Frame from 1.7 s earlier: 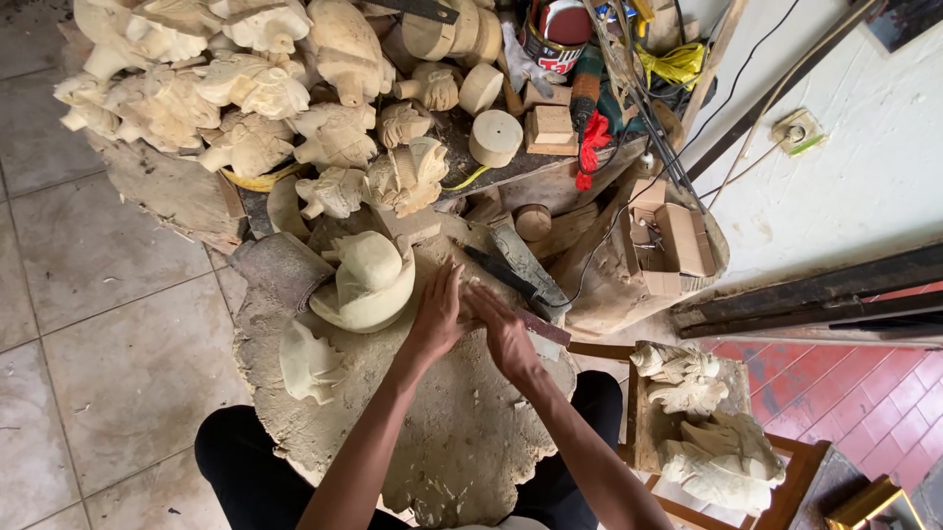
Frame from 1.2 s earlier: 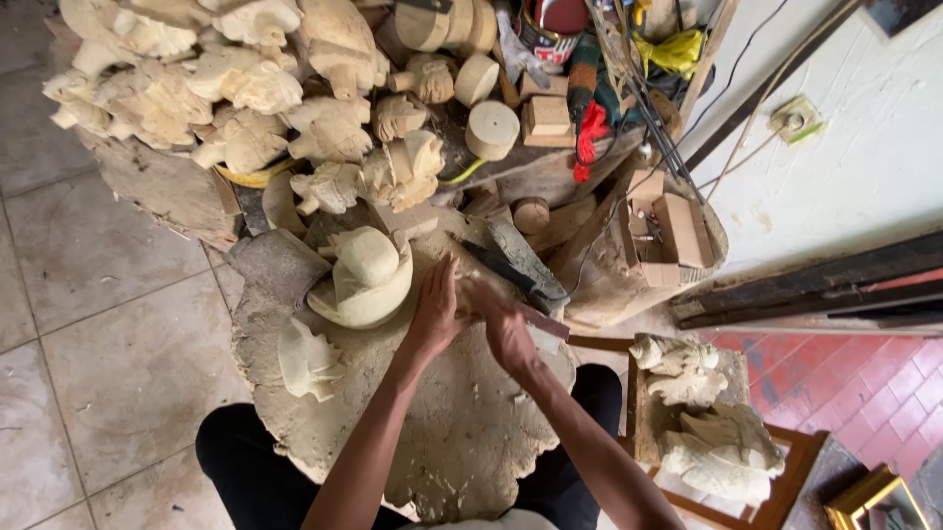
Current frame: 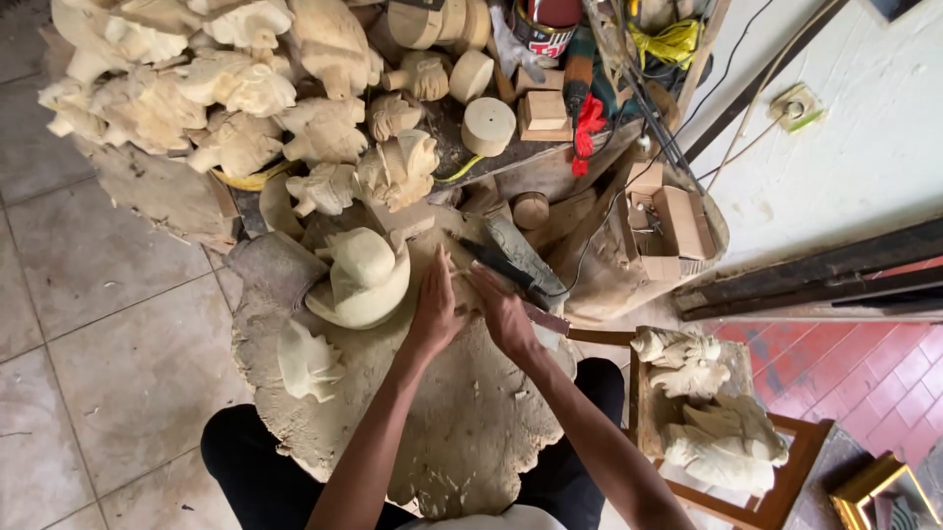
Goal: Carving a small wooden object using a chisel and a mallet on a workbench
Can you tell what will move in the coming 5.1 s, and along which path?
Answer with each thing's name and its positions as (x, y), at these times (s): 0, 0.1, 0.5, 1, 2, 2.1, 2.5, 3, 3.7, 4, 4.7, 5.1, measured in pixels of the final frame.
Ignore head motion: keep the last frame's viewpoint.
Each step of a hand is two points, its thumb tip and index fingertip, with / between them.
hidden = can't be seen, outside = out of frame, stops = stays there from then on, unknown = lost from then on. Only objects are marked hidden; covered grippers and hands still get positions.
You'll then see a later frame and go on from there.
left hand: (478, 311)/(444, 248) (481, 316)/(442, 247) (480, 318)/(442, 249) (476, 319)/(444, 248) (475, 319)/(448, 252) (474, 313)/(448, 252) (478, 319)/(448, 253) (478, 317)/(446, 253) (476, 309)/(460, 262) (472, 312)/(458, 268) stops
right hand: (477, 294)/(465, 274) (472, 297)/(447, 281) (482, 300)/(457, 284) (480, 310)/(459, 292) (476, 311)/(457, 300) (489, 295)/(471, 279) (476, 299)/(453, 284) (475, 295)/(450, 278) (488, 302)/(467, 286) (488, 296)/(470, 283) (481, 301)/(468, 285) (476, 318)/(453, 304)

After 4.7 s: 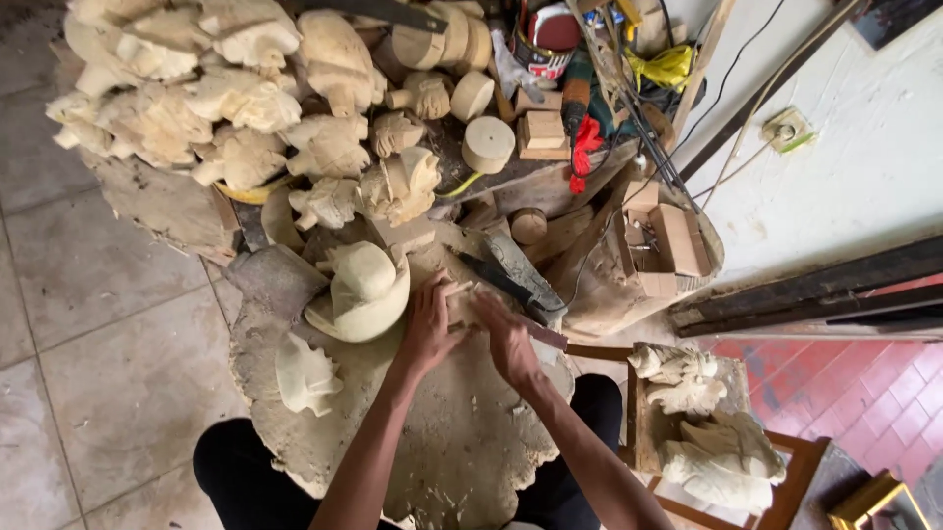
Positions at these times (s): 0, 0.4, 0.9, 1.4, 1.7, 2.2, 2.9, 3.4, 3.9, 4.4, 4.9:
small folded piece of sandpaper: hidden hidden hidden hidden hidden (478, 289) (488, 290) (495, 291) (486, 300) (490, 308) (477, 287)
left hand: (477, 327)/(457, 288) (473, 332)/(457, 289) (472, 329)/(458, 286) (472, 333)/(447, 272) (467, 329)/(438, 267) (473, 330)/(445, 264) (479, 332)/(449, 269) (479, 330)/(454, 270) (481, 319)/(452, 267) (477, 325)/(465, 264) (481, 332)/(459, 275)
right hand: (479, 317)/(466, 300) (474, 334)/(452, 319) (471, 317)/(450, 305) (467, 310)/(449, 294) (471, 302)/(456, 287) (485, 317)/(470, 302) (491, 315)/(469, 299) (510, 312)/(493, 289) (493, 308)/(480, 293) (500, 310)/(488, 290) (478, 311)/(463, 295)

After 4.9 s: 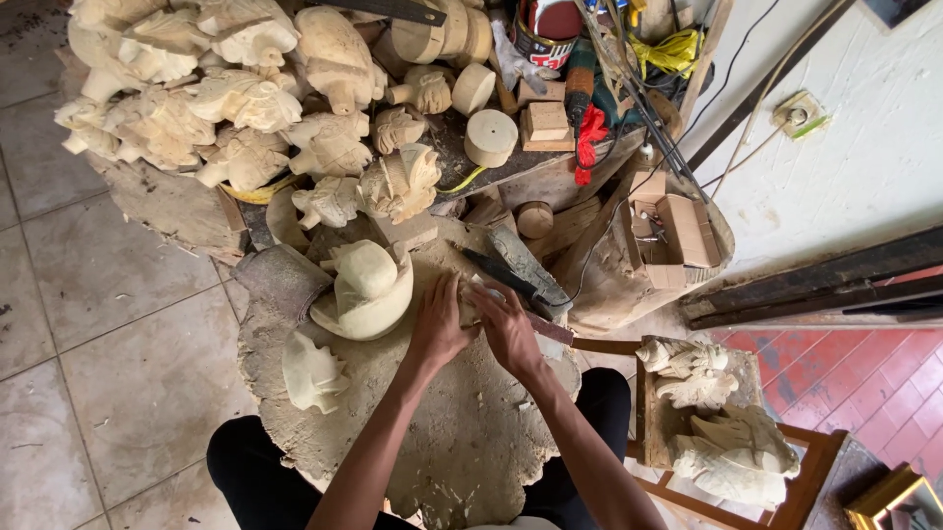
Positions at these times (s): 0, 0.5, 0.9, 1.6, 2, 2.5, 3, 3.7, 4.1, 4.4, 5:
right hand: (480, 308)/(465, 293) (484, 312)/(467, 300) (483, 315)/(465, 301) (482, 312)/(466, 297) (488, 303)/(473, 290) (491, 304)/(478, 290) (488, 307)/(474, 293) (492, 307)/(478, 295) (476, 324)/(459, 315) (484, 315)/(471, 302) (487, 306)/(472, 294)

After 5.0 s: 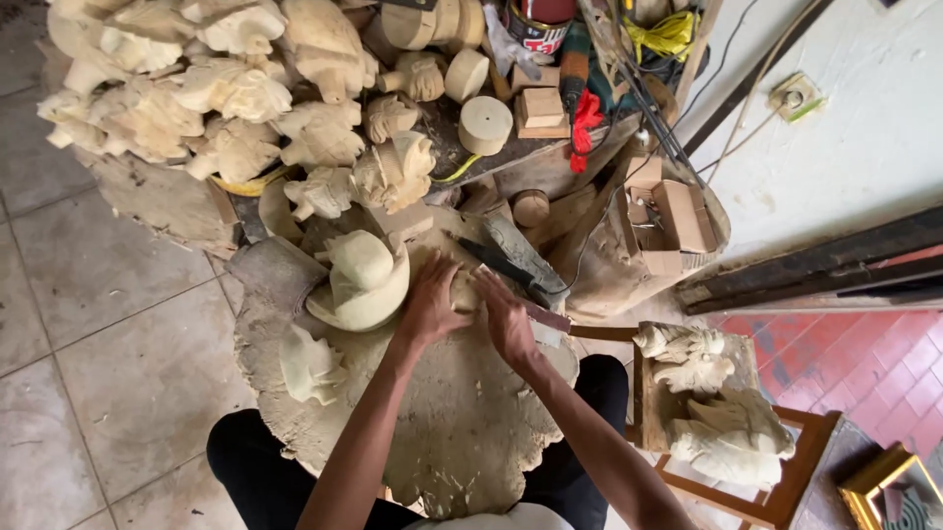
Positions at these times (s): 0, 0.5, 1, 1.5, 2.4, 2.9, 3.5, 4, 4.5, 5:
small pale wooden carving: (464, 290) (462, 292) (463, 288) (462, 292) (460, 290) (462, 291) (467, 290) (459, 271) (459, 281) (466, 281)
left hand: (475, 324)/(463, 266) (472, 323)/(462, 267) (471, 316)/(440, 269) (485, 313)/(440, 259) (478, 316)/(437, 249) (481, 317)/(438, 244) (477, 313)/(465, 253) (474, 297)/(451, 243) (476, 300)/(455, 257) (466, 291)/(459, 257)
right hand: (485, 293)/(469, 281) (478, 291)/(462, 280) (489, 283)/(475, 273) (485, 287)/(470, 278) (472, 289)/(456, 281) (472, 283)/(460, 272) (484, 281)/(468, 267) (511, 278)/(498, 265) (504, 277)/(491, 262) (487, 289)/(475, 276)

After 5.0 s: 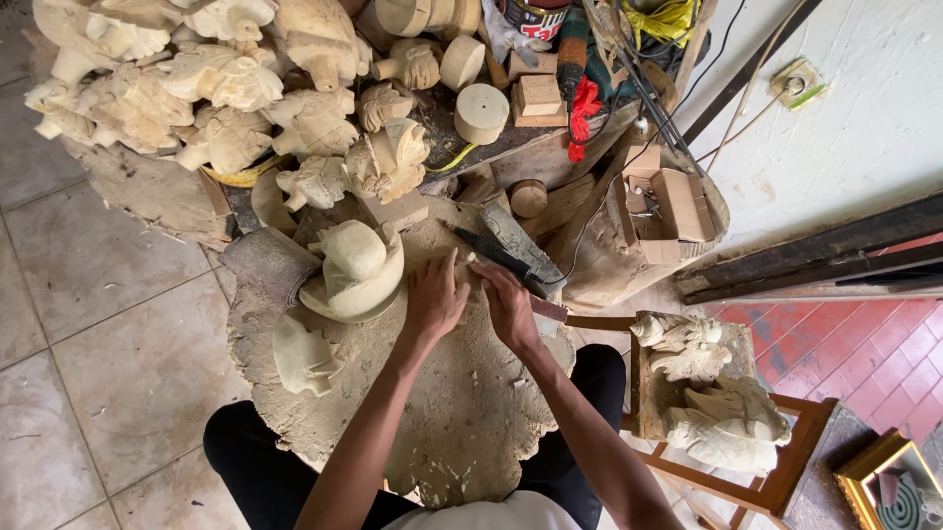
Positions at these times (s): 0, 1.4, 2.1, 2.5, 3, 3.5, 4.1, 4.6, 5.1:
left hand: (464, 282)/(457, 248) (474, 304)/(446, 251) (464, 301)/(443, 249) (464, 302)/(443, 249) (464, 298)/(445, 254) (468, 296)/(446, 249) (467, 298)/(447, 249) stops
right hand: (485, 280)/(473, 267) (467, 282)/(452, 274) (472, 289)/(452, 278) (482, 273)/(467, 261) (474, 269)/(458, 261) (480, 272)/(462, 257) (470, 273)/(455, 257) (474, 264)/(455, 251) (463, 286)/(445, 271)

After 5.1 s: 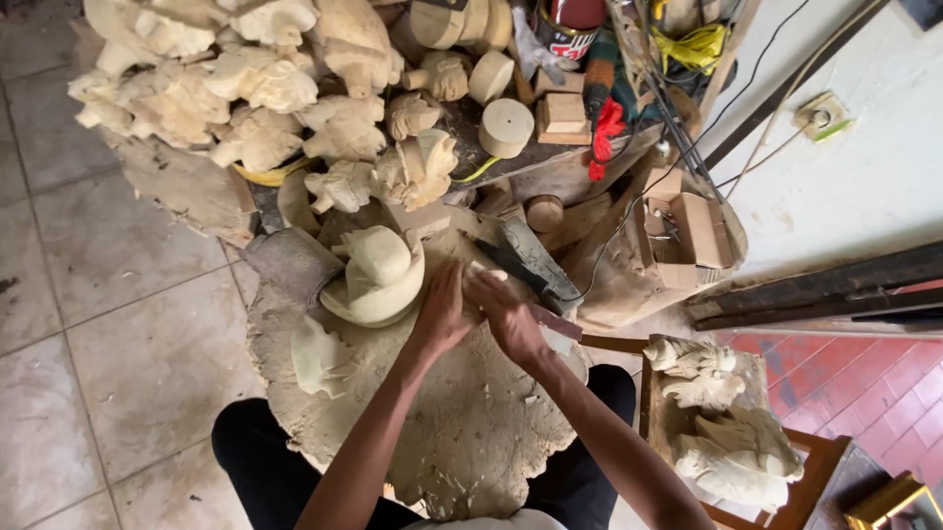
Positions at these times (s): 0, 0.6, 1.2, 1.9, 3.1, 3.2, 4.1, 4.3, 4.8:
small folded piece of sandpaper: (477, 269) (483, 272) (488, 275) (489, 262) (482, 256) (483, 256) (490, 256) stops
left hand: (483, 318)/(467, 264) (495, 312)/(443, 242) (484, 317)/(470, 266) (496, 311)/(475, 268) (489, 317)/(464, 266) stops
right hand: (480, 300)/(463, 284) (490, 285)/(478, 270) (501, 303)/(480, 287) (500, 283)/(485, 269) (492, 279)/(475, 267) (475, 294)/(457, 286) (484, 287)/(475, 272) (494, 278)/(480, 264) (490, 275)/(479, 261)

